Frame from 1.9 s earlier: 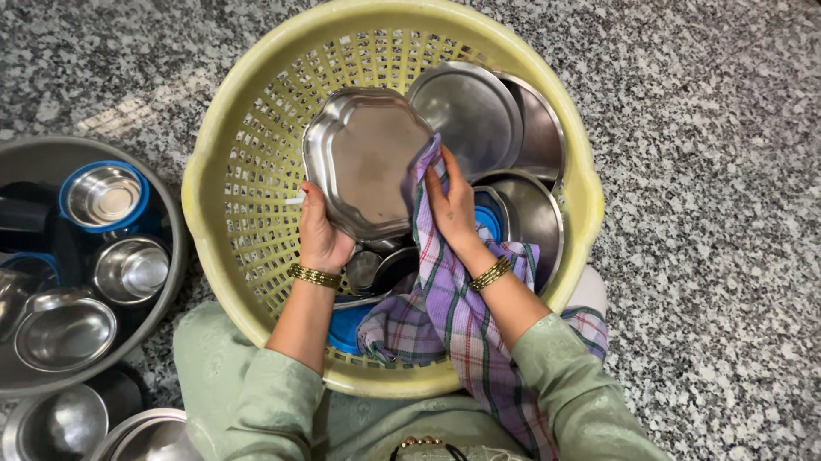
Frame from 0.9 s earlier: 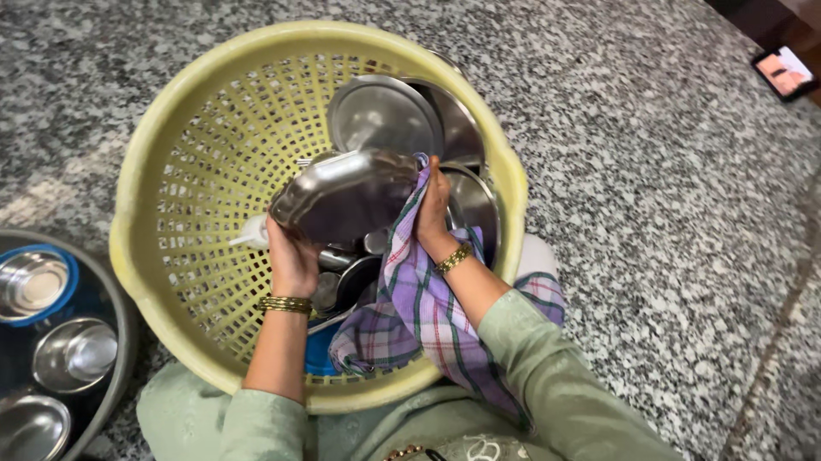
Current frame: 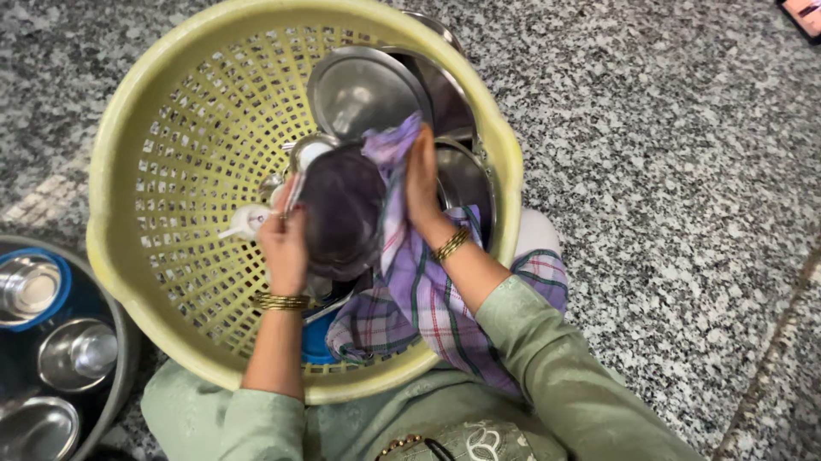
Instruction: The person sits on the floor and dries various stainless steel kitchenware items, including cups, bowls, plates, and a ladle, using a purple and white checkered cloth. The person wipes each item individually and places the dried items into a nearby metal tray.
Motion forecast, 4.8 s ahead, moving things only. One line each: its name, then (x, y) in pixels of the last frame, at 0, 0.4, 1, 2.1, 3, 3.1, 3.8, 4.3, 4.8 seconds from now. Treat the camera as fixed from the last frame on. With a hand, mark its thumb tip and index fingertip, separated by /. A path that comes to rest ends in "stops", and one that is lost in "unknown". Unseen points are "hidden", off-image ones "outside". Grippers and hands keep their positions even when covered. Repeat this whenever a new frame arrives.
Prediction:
scalloped steel plate: (340, 211) (351, 232) (336, 213) (291, 168) (318, 183) (302, 177) (272, 173) (331, 191) (356, 213)
purple checkered cloth: (417, 275) (415, 282) (417, 284) (416, 299) (423, 291) (419, 292) (415, 303) (423, 285) (408, 298)
left hand: (299, 207)/(292, 179) (335, 232)/(330, 232) (297, 217)/(286, 188) (247, 215)/(246, 209) (256, 209)/(272, 193) (242, 215)/(256, 194) (225, 226)/(240, 203) (269, 200)/(290, 216) (311, 214)/(326, 201)
right hand: (412, 138)/(401, 128) (337, 220)/(333, 198) (379, 152)/(388, 155) (357, 182)/(367, 185) (377, 161)/(383, 154) (363, 176)/(368, 165) (337, 233)/(352, 233) (401, 149)/(404, 142) (330, 220)/(328, 199)

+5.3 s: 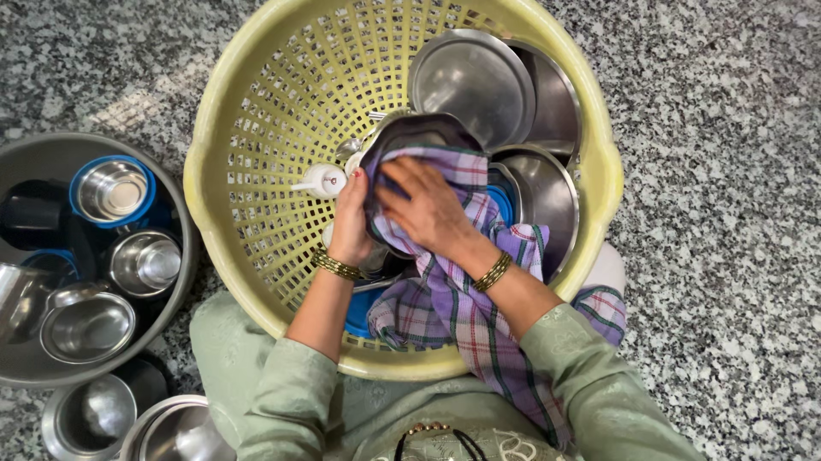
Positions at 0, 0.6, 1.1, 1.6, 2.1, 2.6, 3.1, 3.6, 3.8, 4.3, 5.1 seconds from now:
scalloped steel plate: (421, 177) (369, 152) (367, 159) (400, 162) (416, 188) (374, 152) (370, 153) (402, 157) (447, 110) outside (530, 41)
purple checkered cloth: (459, 288) (461, 295) (460, 285) (474, 282) (464, 280) (450, 281) (464, 284) (476, 291) (476, 291) (481, 246) (444, 256)
left hand: (358, 170)/(377, 163) (301, 169)/(328, 152) (293, 162)/(317, 146) (323, 161)/(350, 174) (370, 200)/(388, 199) (302, 171)/(337, 148) (291, 171)/(326, 149) (300, 165)/(345, 147) (364, 187)/(392, 170) (489, 329)/(497, 264) (454, 321)/(478, 308)
right hand: (385, 213)/(379, 188) (372, 261)/(354, 214) (429, 200)/(420, 190) (466, 156)/(473, 143) (447, 162)/(459, 123) (378, 218)/(381, 173) (459, 154)/(457, 127) (461, 134)/(451, 128) (513, 110)/(501, 100) (658, 18)/(658, 7) (515, 82)/(517, 59)

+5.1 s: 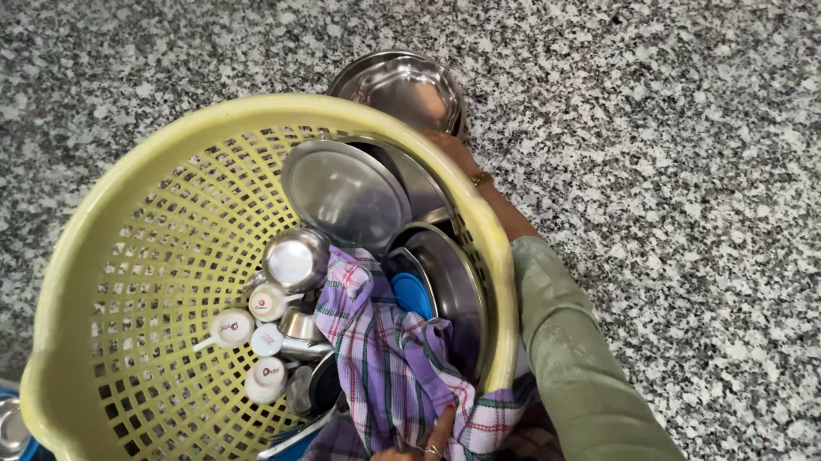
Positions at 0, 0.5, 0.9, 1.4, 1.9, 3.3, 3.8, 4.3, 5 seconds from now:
scalloped steel plate: (403, 100) (403, 108) (446, 132) (467, 149) (492, 174) (528, 231) stops
purple checkered cloth: (391, 365) (390, 365) (395, 374) (411, 382) (424, 378) (403, 413) (400, 419) (411, 428) (420, 423)
round deep steel tray: (398, 105) (399, 111) (445, 136) (468, 154) (495, 177) (529, 234) stops
left hand: (427, 430)/(448, 405) (429, 436)/(447, 409) (415, 442)/(438, 400) outside/(431, 393) outside/(419, 395) (307, 300)/(308, 288) (316, 310)/(312, 297) (329, 320)/(327, 305) (407, 309)/(414, 271)
right hand: (409, 140)/(401, 118) (421, 164)/(410, 138) (470, 195)/(456, 165) (482, 209)/(459, 193) (510, 223)/(505, 224) (350, 368)/(340, 319) (356, 338)/(347, 330) (355, 376)/(362, 371) (346, 372)/(338, 360)

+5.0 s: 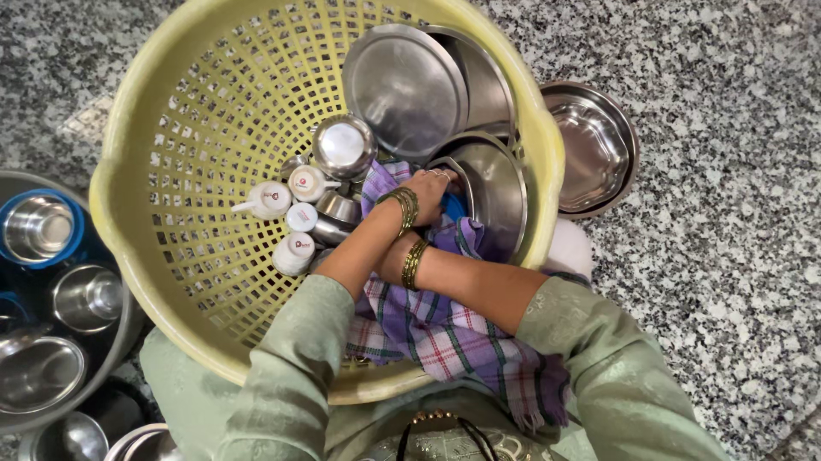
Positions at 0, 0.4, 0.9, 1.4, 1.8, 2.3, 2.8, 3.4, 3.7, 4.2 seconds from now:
purple checkered cloth: (430, 314) (429, 313) (430, 290) (404, 313) (402, 304) (421, 302) (434, 298) (439, 275) (423, 300) (428, 301)
blue plastic lid: (453, 205) (440, 197) (317, 170) (347, 165) (341, 174) (334, 186) (368, 196) (352, 185) (355, 196) (344, 201)
left hand: (440, 213)/(455, 180) (432, 191)/(436, 176) (271, 159)/(280, 154) (298, 175)/(332, 171) (313, 174)/(338, 158) (306, 168)/(339, 173) (345, 198)/(374, 188) (328, 191)/(361, 178) (326, 192)/(362, 179) (293, 187)/(345, 168)
right hand: (370, 258)/(362, 248) (370, 259)/(375, 257) (393, 168)/(379, 161) (343, 255)/(307, 228) (324, 251)/(310, 169) (358, 207)/(345, 181) (389, 145)/(398, 153) (444, 109)/(437, 125) (347, 203)/(356, 184) (358, 187)/(353, 159)

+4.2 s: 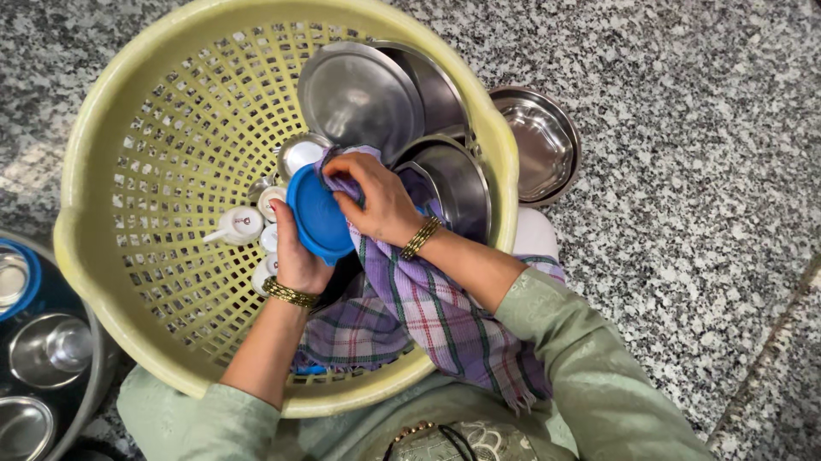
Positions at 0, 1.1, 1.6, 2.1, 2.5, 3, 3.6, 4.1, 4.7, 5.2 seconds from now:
purple checkered cloth: (417, 295) (411, 309) (423, 301) (411, 305) (417, 297) (423, 288) (420, 301) (401, 304) (396, 315) (397, 315)
blue plastic lid: (325, 211) (323, 212) (344, 219) (302, 205) (340, 220) (341, 218) (330, 202) (312, 232) (314, 217) (297, 223)
left hand: (273, 202)/(322, 181) (286, 191)/(317, 165) (306, 195)/(339, 172) (251, 191)/(283, 157) (311, 199)/(337, 172) (303, 196)/(335, 171) (282, 192)/(326, 183) (299, 203)/(329, 199) (287, 201)/(306, 168) (257, 199)/(289, 163)
right hand: (338, 194)/(332, 168) (335, 245)/(326, 244) (363, 185)/(359, 177) (348, 238)/(337, 234) (354, 191)/(353, 184) (371, 162)/(373, 152) (349, 206)/(352, 176) (323, 217)/(317, 178) (324, 266)/(316, 252) (331, 258)/(323, 249)

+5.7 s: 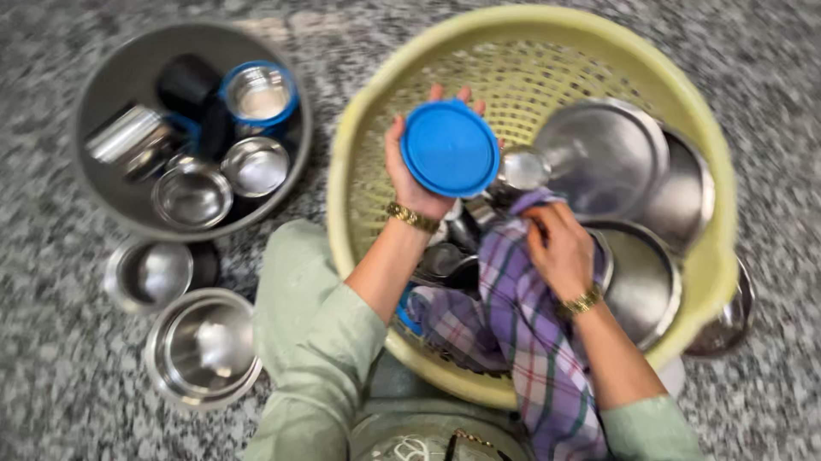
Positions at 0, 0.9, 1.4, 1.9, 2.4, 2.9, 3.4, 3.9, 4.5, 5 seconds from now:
purple checkered cloth: (520, 314) (524, 314) (519, 321) (506, 338) (510, 331) (509, 325) (516, 329) (559, 309) (566, 332) (538, 326)
blue plastic lid: (450, 149) (261, 157) (261, 168) stops
flat round steel lid: (600, 160) (600, 160) (600, 160) (600, 160) (598, 156) (619, 146) (508, 156) (547, 211) (558, 234) (512, 156)
left hand: (393, 117)/(438, 84) (240, 139)/(278, 138) (517, 177)/(480, 125) (626, 181)/(670, 132) (618, 130)/(646, 113) (604, 113)/(604, 102) (448, 126)/(456, 135) (511, 189)/(499, 198) (528, 220)/(535, 205) (452, 160)/(456, 155)
right hand: (531, 224)/(528, 216) (528, 223)/(524, 214) (497, 252)/(488, 239) (483, 244)/(474, 224) (491, 250)/(481, 237) (498, 256)/(486, 242) (530, 221)/(546, 211) (652, 204)/(653, 191) (633, 183)/(673, 144) (471, 250)/(496, 181)

